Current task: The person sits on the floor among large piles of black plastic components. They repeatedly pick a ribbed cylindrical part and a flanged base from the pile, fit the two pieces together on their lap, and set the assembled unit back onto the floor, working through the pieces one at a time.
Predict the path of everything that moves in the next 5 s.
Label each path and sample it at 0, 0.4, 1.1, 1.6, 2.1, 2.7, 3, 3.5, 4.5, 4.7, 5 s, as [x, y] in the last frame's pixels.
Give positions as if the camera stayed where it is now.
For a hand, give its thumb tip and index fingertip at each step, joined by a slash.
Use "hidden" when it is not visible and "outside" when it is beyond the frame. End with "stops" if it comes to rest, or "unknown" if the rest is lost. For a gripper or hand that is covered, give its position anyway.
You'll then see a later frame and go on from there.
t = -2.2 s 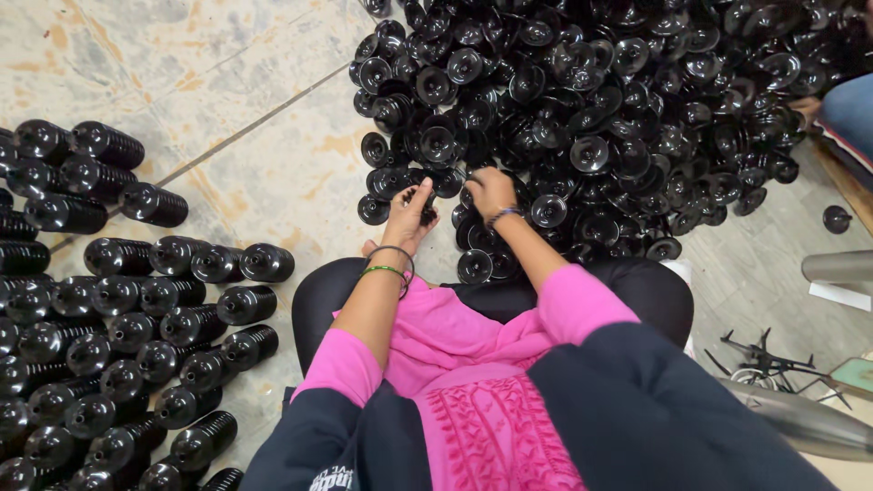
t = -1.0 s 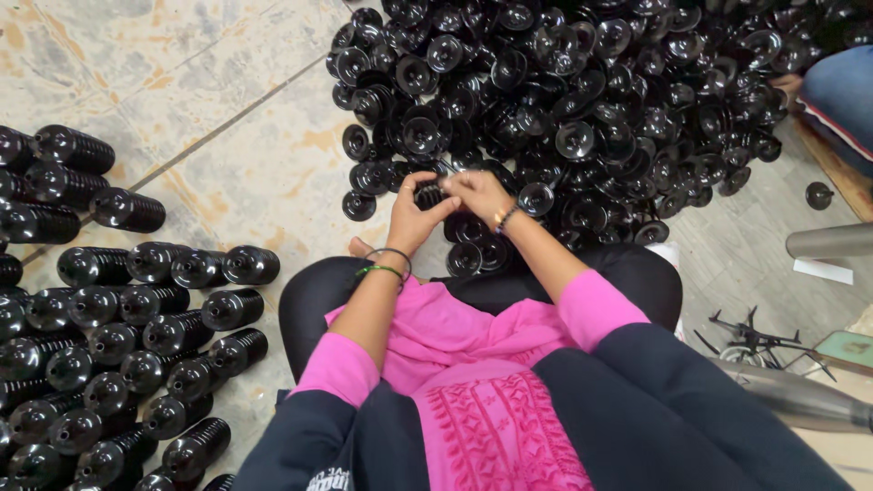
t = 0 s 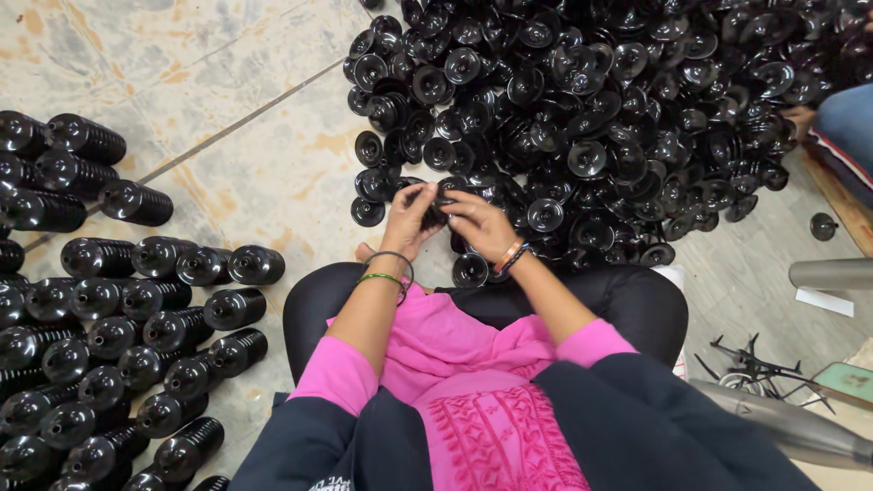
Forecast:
ribbed stack of black plastic discs: [431, 206] [436, 203] [441, 208] [421, 194] [432, 195] [445, 202] [448, 204] [446, 203] [447, 199] [415, 187] [390, 186]
left hand: [433, 188]/[428, 188] [457, 206]/[443, 189] [431, 182]/[433, 190] [422, 182]/[408, 181] [417, 176]/[418, 186] [443, 189]/[439, 189] [439, 185]/[442, 191] [419, 179]/[438, 181] [416, 179]/[437, 176] [403, 172]/[397, 170] [374, 167]/[367, 173]
right hand: [452, 220]/[448, 207] [460, 201]/[454, 198] [464, 206]/[459, 189] [427, 151]/[416, 134] [459, 169]/[463, 155] [471, 210]/[466, 198] [475, 210]/[469, 199] [462, 209]/[463, 197] [443, 212]/[461, 185] [448, 188]/[447, 172] [416, 235]/[405, 231]

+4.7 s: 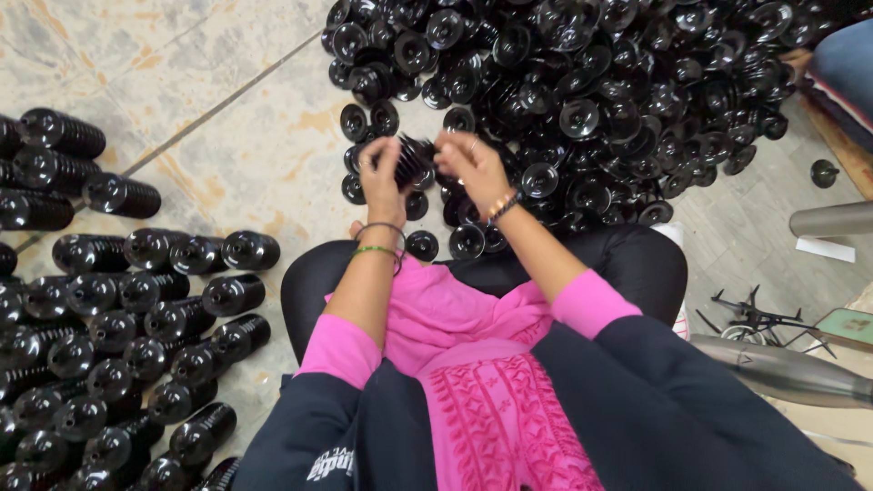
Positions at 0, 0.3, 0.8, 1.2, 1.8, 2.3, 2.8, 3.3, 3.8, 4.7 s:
ribbed stack of black plastic discs: [405, 161] [379, 161] [426, 172] [422, 167] [417, 163] [406, 156] [387, 153] [423, 169] [423, 186] [212, 364]
left hand: [392, 146]/[385, 144] [362, 143]/[355, 150] [417, 153]/[412, 153] [431, 160]/[413, 149] [425, 160]/[407, 143] [406, 149]/[391, 135] [382, 138]/[370, 140] [427, 156]/[414, 145] [419, 172]/[396, 149] [199, 337]/[189, 357]
right hand: [438, 159]/[436, 143] [411, 210]/[399, 207] [465, 165]/[462, 155] [458, 162]/[455, 156] [461, 160]/[457, 152] [445, 145]/[440, 136] [425, 168]/[424, 153] [459, 176]/[456, 153] [456, 183]/[452, 168] [458, 198]/[452, 182]

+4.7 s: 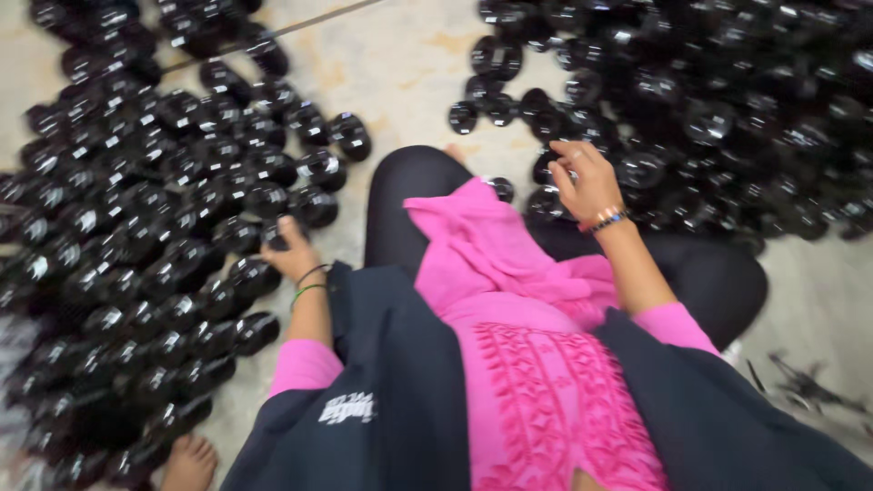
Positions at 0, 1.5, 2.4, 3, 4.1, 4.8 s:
ribbed stack of black plastic discs: hidden hidden [488, 140] [521, 136] [521, 152] [495, 145]
left hand: [276, 210]/[259, 227] [489, 122]/[477, 101] [483, 85]/[494, 104] [528, 105]/[527, 98] [539, 140]/[532, 134] [506, 112]/[504, 127]
right hand: [554, 167]/[555, 149] [491, 173]/[488, 164] [530, 103]/[538, 98] [541, 126]/[537, 113] [539, 151]/[535, 148] [562, 148]/[570, 144]

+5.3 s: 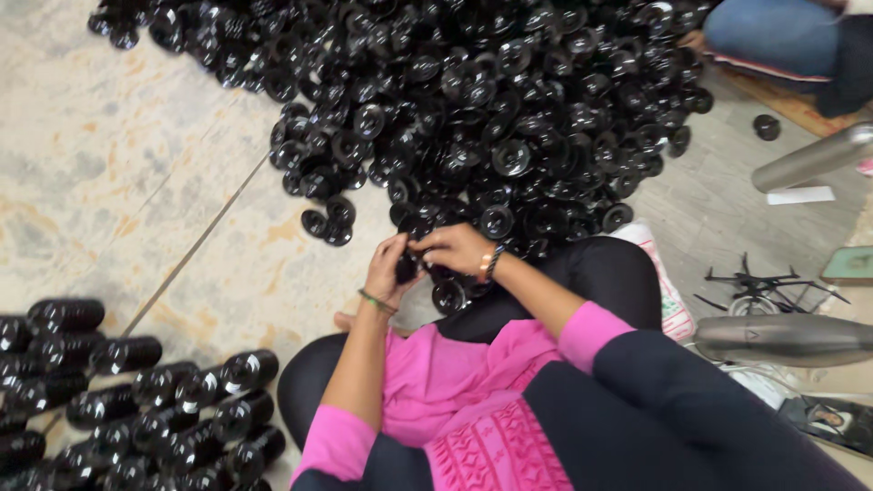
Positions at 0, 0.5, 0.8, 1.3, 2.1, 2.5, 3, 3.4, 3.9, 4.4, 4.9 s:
ribbed stack of black plastic discs: [405, 266] [393, 251] [383, 256] [381, 257] [404, 245] [384, 247] [401, 237] [409, 232] stops
left hand: [401, 241]/[404, 237] [395, 237]/[383, 237] [363, 230]/[366, 238] [360, 230]/[362, 236] [410, 237]/[401, 227] [382, 228]/[371, 232] [386, 225]/[380, 228] [383, 218]/[389, 220] [375, 212]/[391, 209] [362, 215]/[391, 205] [365, 216]/[390, 206]
right hand: [432, 258]/[420, 245] [419, 211]/[419, 206] [413, 190]/[416, 187] [379, 187]/[380, 165] [423, 239]/[417, 236] [394, 173]/[398, 158] [412, 230]/[415, 211] [425, 221]/[418, 212] [418, 226]/[418, 213] [415, 234]/[423, 211] [403, 245]/[420, 205]

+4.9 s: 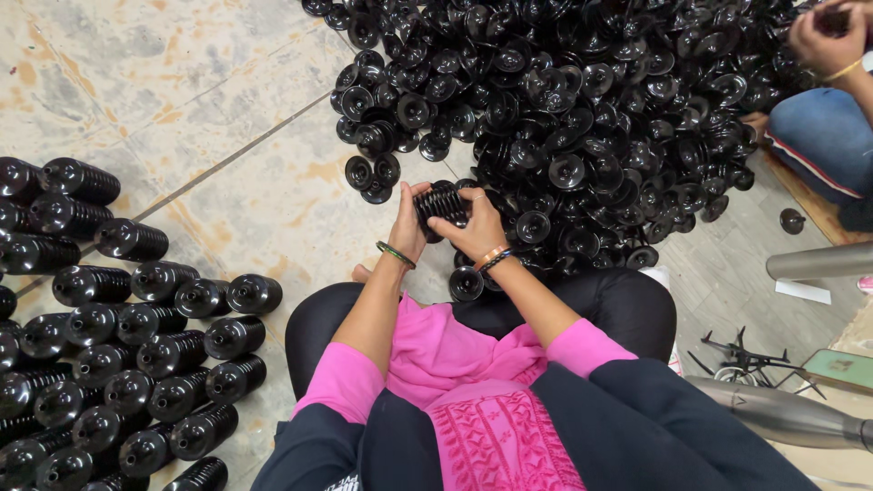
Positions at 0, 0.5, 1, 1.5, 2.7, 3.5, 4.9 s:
ribbed stack of black plastic discs: [441, 207] [395, 195] [430, 207] [419, 215] [256, 253] stops
left hand: [404, 183]/[428, 182] [382, 177]/[375, 177] [420, 190]/[412, 185] [379, 181]/[398, 200] [291, 235]/[268, 206] [387, 20]/[376, 4] [467, 199]/[449, 168]
right hand: [433, 222]/[461, 190] [427, 227]/[418, 220] [462, 198]/[457, 186] [437, 206]/[433, 196] [507, 216]/[505, 196] outside [502, 215]/[508, 181]

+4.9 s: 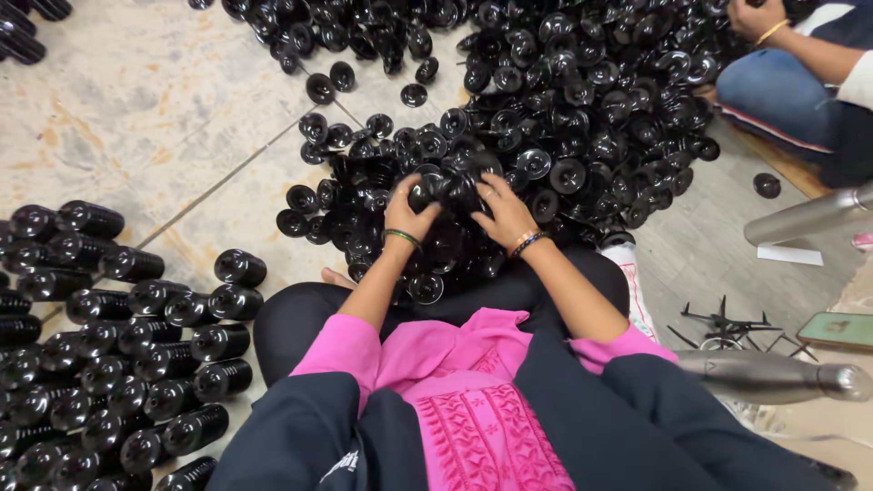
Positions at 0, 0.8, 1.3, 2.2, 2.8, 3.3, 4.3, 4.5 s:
ribbed stack of black plastic discs: hidden [408, 300] [413, 317] [389, 300] [414, 319] [399, 279] [401, 307] [382, 284]
left hand: [438, 204]/[419, 178] [411, 282]/[408, 266] [401, 279]/[415, 277] [382, 272]/[393, 272] [409, 295]/[417, 286] [400, 256]/[396, 255] [422, 317]/[409, 289] [397, 281]/[381, 263]
right hand: [473, 216]/[475, 183] [446, 288]/[442, 271] [428, 317]/[417, 306] [445, 207]/[447, 185] [433, 314]/[424, 305] [447, 248]/[459, 228] [429, 308]/[421, 301] [417, 261]/[419, 253]

